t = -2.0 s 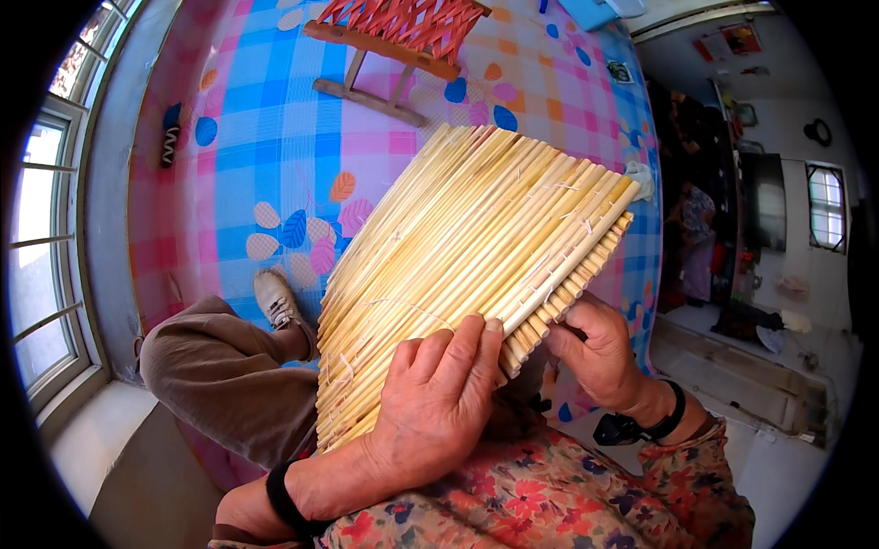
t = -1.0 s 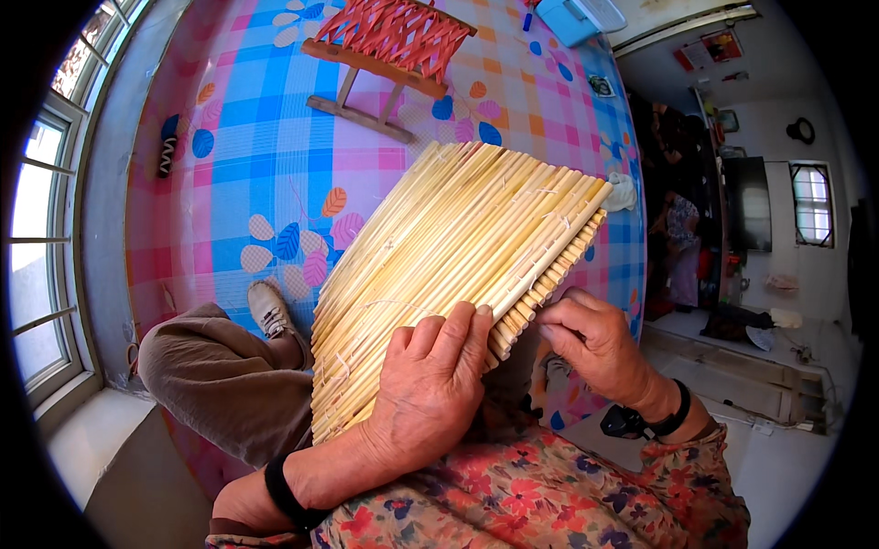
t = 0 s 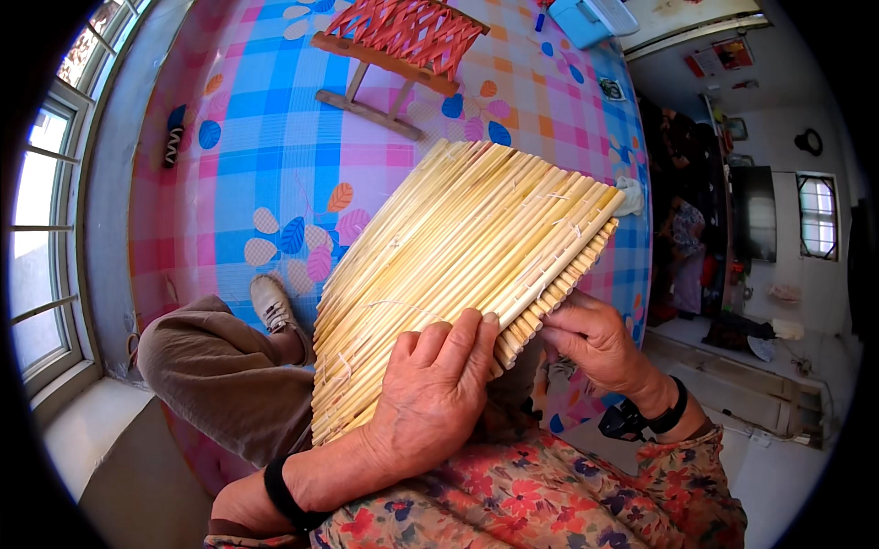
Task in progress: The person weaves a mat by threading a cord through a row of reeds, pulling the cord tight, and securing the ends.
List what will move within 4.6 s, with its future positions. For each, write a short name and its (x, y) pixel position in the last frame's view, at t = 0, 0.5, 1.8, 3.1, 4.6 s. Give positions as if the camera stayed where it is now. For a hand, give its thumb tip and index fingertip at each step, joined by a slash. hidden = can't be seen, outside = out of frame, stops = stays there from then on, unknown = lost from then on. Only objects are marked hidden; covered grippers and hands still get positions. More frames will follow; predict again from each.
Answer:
reed mat: (446, 268) (445, 265) (447, 271) (446, 273) (302, 358)
left hand: (461, 385)/(490, 320) (457, 383)/(487, 316) (456, 393)/(486, 325) (457, 384)/(482, 318) (261, 373)/(285, 348)
right hand: (545, 338)/(525, 320) (536, 324)/(529, 306) (535, 334)/(521, 315) (548, 334)/(529, 324) (364, 340)/(371, 335)

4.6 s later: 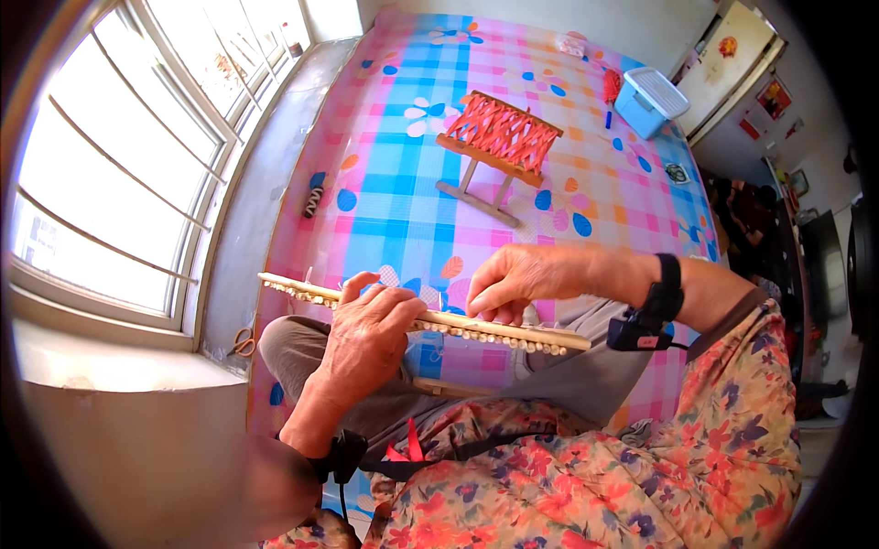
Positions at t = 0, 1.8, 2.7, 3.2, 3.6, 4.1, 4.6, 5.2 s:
reed mat: (429, 321) (395, 314) (405, 325) (415, 317) (403, 305) (408, 311) (412, 315) (393, 323)
white cord with needle: hidden hidden (460, 287) (469, 264) (426, 263) (412, 276) (438, 288) (415, 300)
left hand: (394, 329)/(421, 309) (423, 337)/(419, 310) (421, 318)/(421, 305) (430, 308)/(424, 289) (436, 325)/(420, 303) (419, 351)/(422, 319) (387, 349)/(391, 329) (376, 367)/(373, 354)
right hand: (474, 309)/(476, 318) (470, 294)/(452, 282) (455, 278)/(457, 275) (458, 226)/(461, 234) (425, 217)/(424, 233) (403, 257)/(411, 273) (449, 251)/(441, 258) (450, 342)/(421, 327)

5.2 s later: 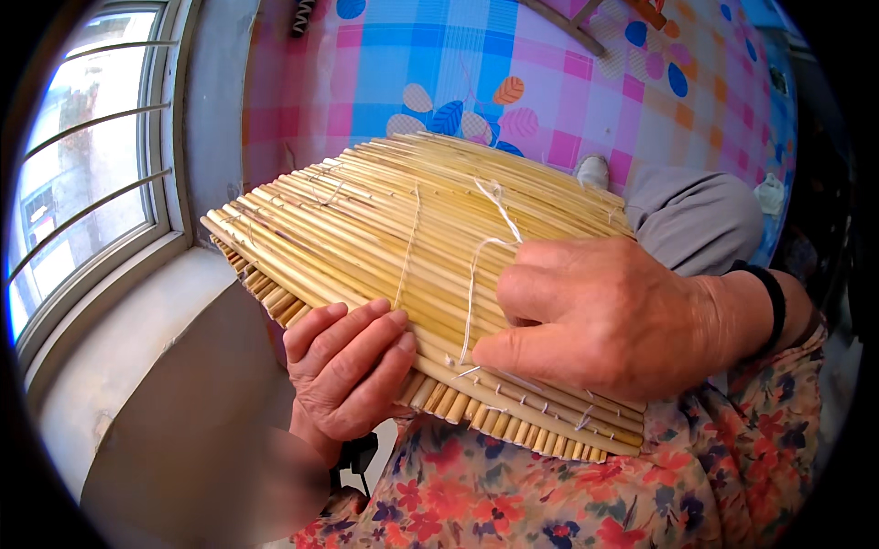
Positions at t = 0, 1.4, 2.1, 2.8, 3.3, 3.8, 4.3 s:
reed mat: (439, 281) (424, 288) (418, 290) (398, 295) (396, 287) (392, 283) (448, 212)
white cord with needle: (483, 261) (480, 293) (471, 291) (466, 288) (451, 292) (461, 289) (551, 126)
left hand: (420, 379)/(410, 344) (430, 374)/(416, 342) (429, 375)/(415, 341) (444, 357)/(433, 323) (440, 349)/(436, 327) (438, 338)/(435, 323) (502, 194)/(492, 159)
right hand: (537, 356)/(497, 340) (515, 359)/(494, 366) (527, 352)/(506, 349) (539, 298)/(514, 303) (540, 315)/(510, 314) (521, 323)/(500, 321) (577, 163)/(552, 146)

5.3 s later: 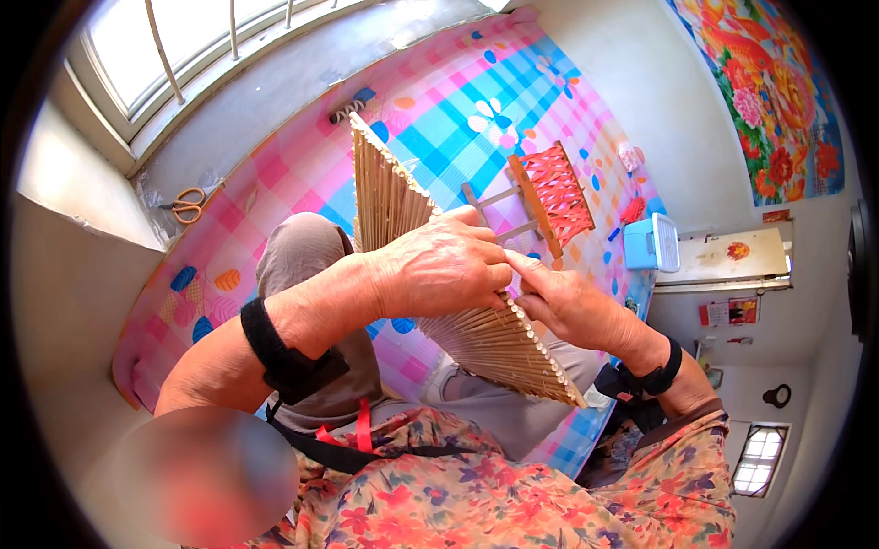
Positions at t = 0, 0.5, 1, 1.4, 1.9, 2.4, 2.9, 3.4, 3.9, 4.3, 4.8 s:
reed mat: (453, 281) (468, 292) (540, 291) (560, 299) (554, 288) (532, 291) (535, 333) (543, 309) (548, 307) (530, 272) (492, 264)
white cord with needle: hidden hidden hidden hidden (542, 304) (488, 345) (522, 367) (581, 358) (590, 361) (552, 351) (535, 321)
left hand: (492, 304)/(487, 287) (477, 297)/(480, 278) (579, 270)/(564, 250) (576, 272)/(561, 256) (549, 252)/(528, 238) (513, 278)/(515, 265) (528, 350)/(532, 334) (535, 316)/(543, 297) (537, 304)/(543, 283) (507, 257)/(503, 235) (476, 231)/(460, 220)
right hand: (515, 301)/(502, 247) (589, 300)/(584, 279) (582, 297)/(564, 315) (573, 277)/(556, 285) (530, 343)/(520, 354) (535, 440)/(538, 439) (521, 387)/(510, 379) (576, 379)/(561, 392) (582, 383)/(572, 388) (587, 402)/(579, 403) (616, 400)/(614, 400)

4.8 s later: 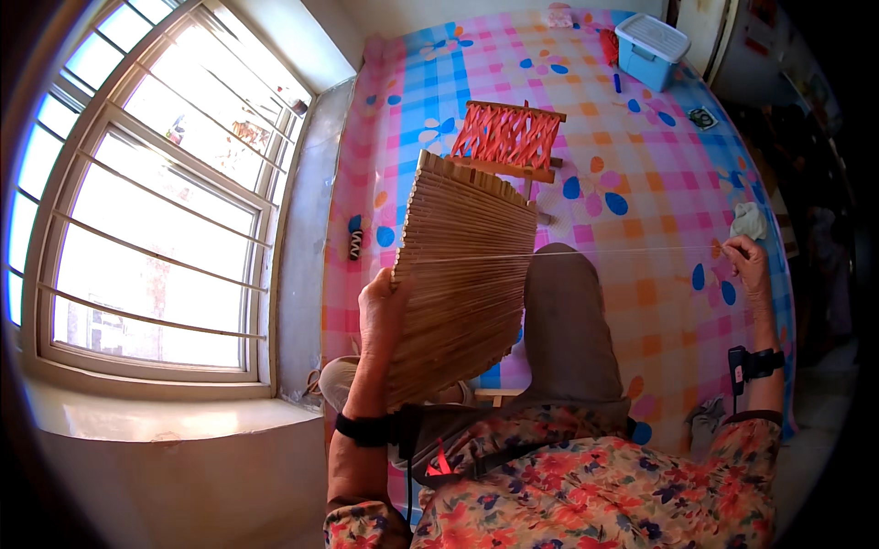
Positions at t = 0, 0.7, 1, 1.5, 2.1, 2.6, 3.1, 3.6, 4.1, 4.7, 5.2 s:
reed mat: (456, 274) (458, 272) (451, 270) (459, 266) (460, 263) (458, 263) (463, 264) (530, 282) (531, 308) stops
white cord with needle: (584, 251) (576, 198) (468, 242) (430, 268) (429, 265) (425, 266) (435, 267) (554, 313) hidden hidden hidden
left hand: (412, 276)/(406, 275) (415, 284)/(410, 283) (412, 287)/(410, 283) (415, 289)/(415, 279) (416, 288)/(415, 280) (415, 288)/(413, 278) (419, 292)/(416, 282) (532, 355)/(509, 313) (541, 376)/(532, 333) (543, 384)/(524, 339) (533, 379)/(523, 344)
right hand: (725, 245)/(725, 247) (719, 130)/(712, 112) (495, 233)/(480, 211) (445, 281)/(434, 271) (448, 277)/(432, 265) (449, 276)/(429, 265) (456, 273)/(437, 267) (566, 320)/(549, 309) (589, 333)/(574, 322) (606, 335)/(586, 324) (605, 346)/(585, 332)

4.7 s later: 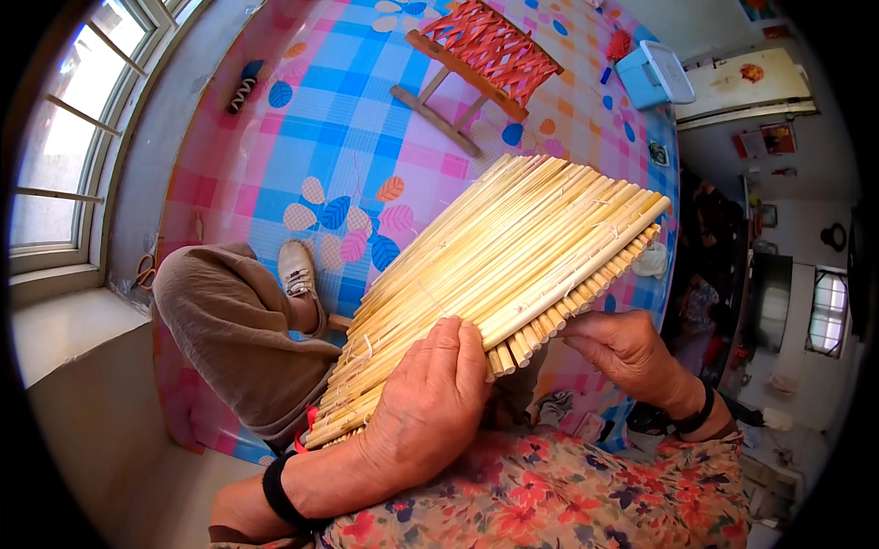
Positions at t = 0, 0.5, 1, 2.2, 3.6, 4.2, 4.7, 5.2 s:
reed mat: (481, 277) (482, 274) (488, 268) (500, 255) (480, 211) (451, 199) (421, 186) (426, 181)
white cord with needle: hidden hidden hidden (486, 296) (552, 304) (434, 243) (560, 200) (503, 236)
left hand: (471, 378)/(470, 319) (469, 376)/(469, 327) (474, 377)/(472, 326) (501, 335)/(480, 319) (435, 256)/(412, 269) (374, 229)/(361, 227) (347, 200)/(325, 218) (357, 172)/(342, 180)
right hand: (570, 347)/(554, 327) (568, 361)/(552, 337) (562, 358)/(548, 329) (534, 318)/(539, 308) (584, 324)/(585, 320) (462, 278)/(461, 263) (672, 231)/(663, 216) (666, 258)/(659, 249)

